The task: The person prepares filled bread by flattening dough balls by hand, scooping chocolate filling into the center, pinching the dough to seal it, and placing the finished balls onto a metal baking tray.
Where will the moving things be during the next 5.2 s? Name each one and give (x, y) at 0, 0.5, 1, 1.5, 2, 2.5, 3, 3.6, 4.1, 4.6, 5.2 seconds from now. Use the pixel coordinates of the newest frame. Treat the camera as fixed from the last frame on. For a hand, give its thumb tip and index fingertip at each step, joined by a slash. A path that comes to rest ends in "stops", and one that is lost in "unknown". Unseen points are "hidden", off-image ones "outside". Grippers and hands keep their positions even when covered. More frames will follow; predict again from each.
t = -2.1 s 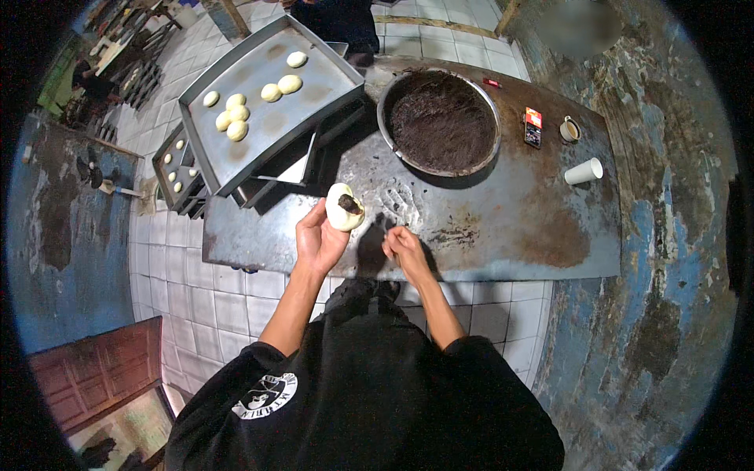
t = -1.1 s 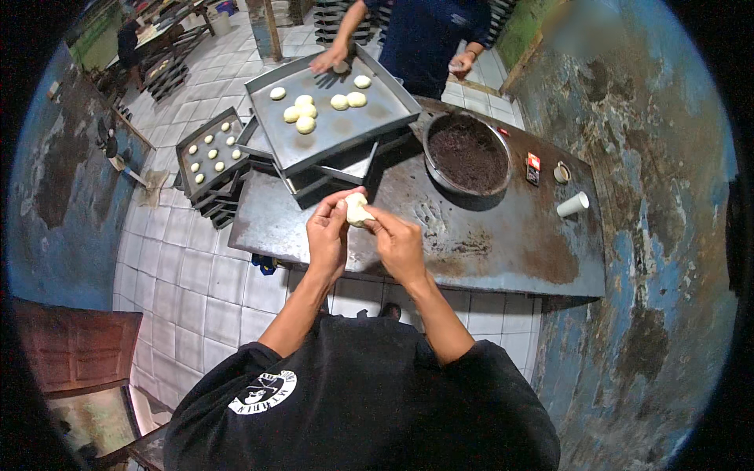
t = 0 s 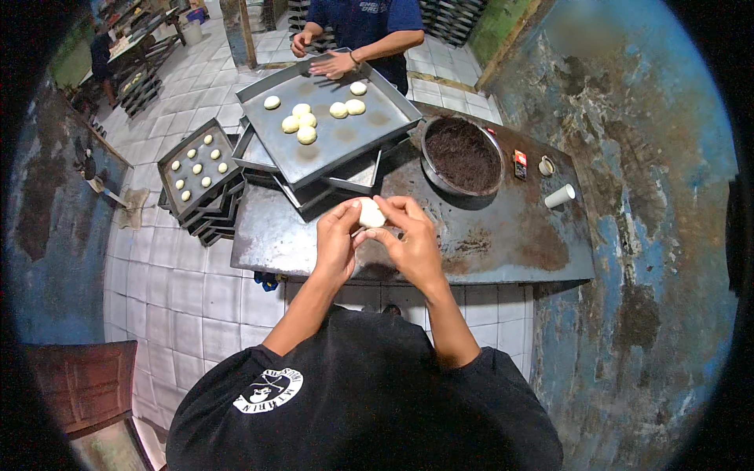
pale dough ball: (370, 213) (424, 220) (398, 155) (383, 118) (380, 107) (378, 112) stops
pale dough ball: (338, 110) (338, 110) (338, 110) (338, 110) (338, 110) (352, 120) (442, 222) (389, 225) (405, 187) (432, 184) (411, 223)
small metal spoon: (413, 242) (413, 242) (413, 242) (413, 242) (413, 242) (413, 242) (415, 237) (418, 232) (426, 215) (434, 196) (408, 241)
left hand: (357, 202)/(369, 200) (431, 206)/(436, 209) (393, 172)/(407, 178) (298, 157)/(304, 154) (262, 157)/(266, 155) (319, 145)/(321, 143) (432, 216)/(435, 213) (372, 214)/(378, 216) (389, 182)/(396, 183) (412, 177)/(424, 177) (387, 213)/(401, 207)
right hand: (379, 221)/(378, 203) (433, 224)/(435, 216) (393, 189)/(388, 180) (382, 124)/(381, 112) (366, 107)/(378, 94) (363, 119)/(359, 124) (447, 200)/(436, 217) (424, 240)/(426, 235) (444, 181)/(445, 183) (439, 198)/(443, 200) (410, 250)/(411, 255)

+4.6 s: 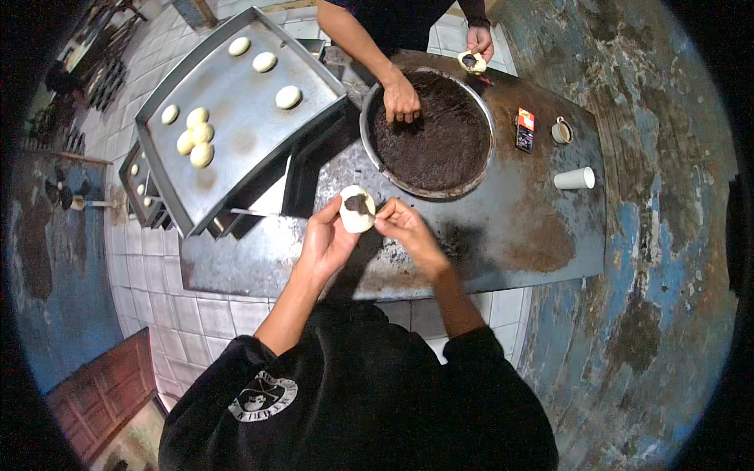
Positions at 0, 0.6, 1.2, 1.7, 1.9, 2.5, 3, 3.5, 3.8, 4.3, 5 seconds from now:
pale dough ball: (357, 208) (314, 281) (305, 285) (211, 277) (229, 316) (320, 353) (352, 338) (292, 296) (239, 273) (235, 140) (240, 142)
small metal spoon: (370, 213) (349, 256) hidden hidden hidden hidden (362, 259) stops
left hand: (333, 195)/(352, 191) (288, 266)/(305, 257) (291, 293)/(291, 261) (201, 260)/(197, 238) (222, 318)/(230, 291) (289, 332)/(330, 326) (330, 320)/(347, 306) (273, 263)/(288, 263) (214, 245)/(251, 240) (164, 237)/(167, 224) (151, 239)/(154, 232)
right hand: (374, 222)/(380, 222) (349, 273)/(352, 277) (309, 302)/(300, 264) (235, 291)/(220, 270) (248, 293)/(247, 272) (336, 326)/(343, 319) (362, 329)/(365, 319) (295, 304)/(290, 282) (236, 256)/(248, 220) (248, 157)/(242, 132) (212, 162)/(205, 158)

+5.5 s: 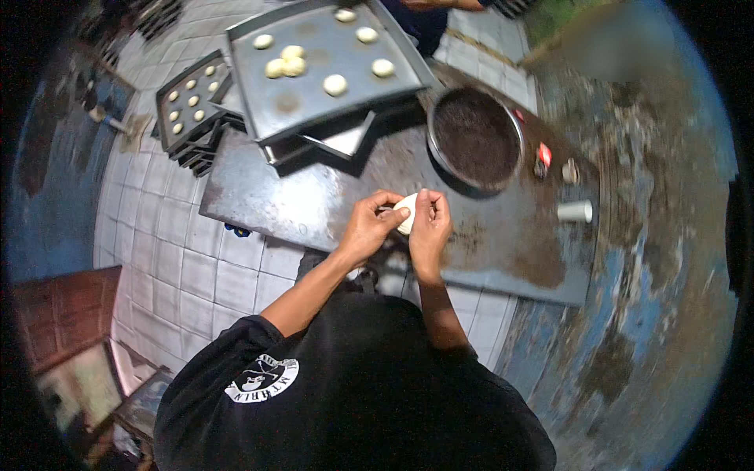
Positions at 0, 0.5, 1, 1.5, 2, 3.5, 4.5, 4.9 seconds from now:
pale dough ball: (408, 213) (375, 251) (355, 204) (396, 167) (413, 192) (409, 208) (440, 249) (411, 229)
small metal spoon: (386, 226) (381, 222) (456, 163) (447, 163) (435, 228) (408, 256) hidden hidden
left hand: (405, 215)/(403, 209) (359, 229)/(375, 233) (343, 177)/(354, 188) (382, 150)/(392, 154) (395, 168)/(409, 170) (396, 201)/(407, 183) (427, 229)/(437, 225) (407, 208)/(418, 210)
right hand: (424, 192)/(417, 197) (385, 226)/(392, 225) (462, 166)/(465, 163) (453, 166)/(458, 172) (437, 237)/(437, 240) (419, 211)/(425, 197) (445, 260)/(450, 243) (415, 228)/(420, 215)

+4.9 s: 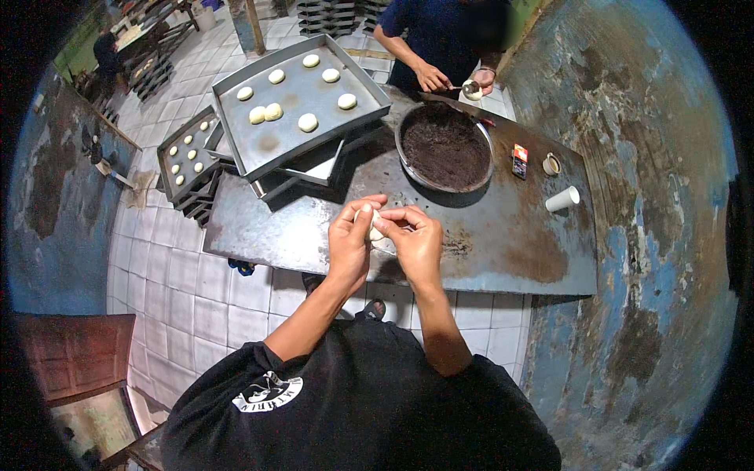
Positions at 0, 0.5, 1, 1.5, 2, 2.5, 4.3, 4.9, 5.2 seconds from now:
pale dough ball: (375, 224) (305, 186) (266, 142) stops
pale dough ball: (273, 112) (273, 112) (273, 112) (273, 112) (305, 171) (374, 245) (372, 203) (330, 237) (315, 224)
left hand: (366, 205)/(377, 206) (295, 167)/(310, 171) (199, 196)/(207, 188) (177, 222)/(181, 218) (271, 163)/(277, 163) (363, 228)/(379, 229) (360, 180)/(374, 179) (318, 219)/(330, 221) (312, 242)/(311, 217)
right hand: (379, 223)/(382, 212) (308, 179)/(312, 162) (272, 160)/(270, 139) (256, 132)/(254, 117) (293, 150)/(288, 155) (395, 218)/(379, 227) (397, 223)/(400, 228) (341, 232)/(330, 218) (324, 233)/(321, 212)

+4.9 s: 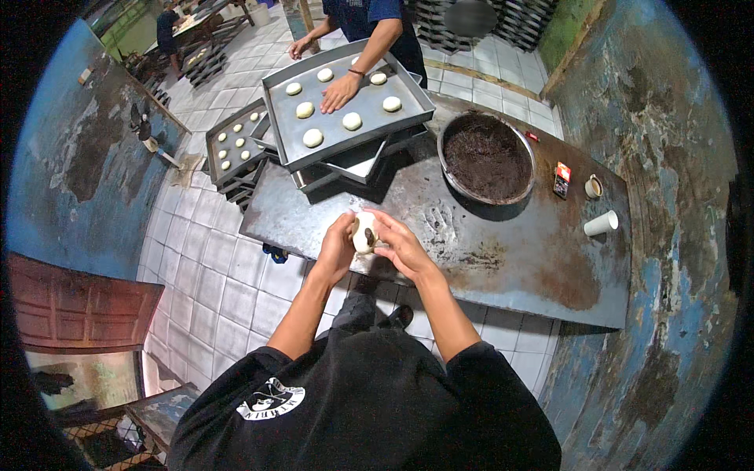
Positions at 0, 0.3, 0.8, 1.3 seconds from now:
pale dough ball: (364, 233) (350, 218) (299, 189) (323, 182)
left hand: (352, 213)/(364, 216) (343, 233)/(345, 210) (264, 186)/(278, 170) (284, 166)/(294, 163)
right hand: (373, 228)/(365, 214) (355, 226)/(354, 205) (280, 186)/(285, 178) (294, 182)/(298, 165)

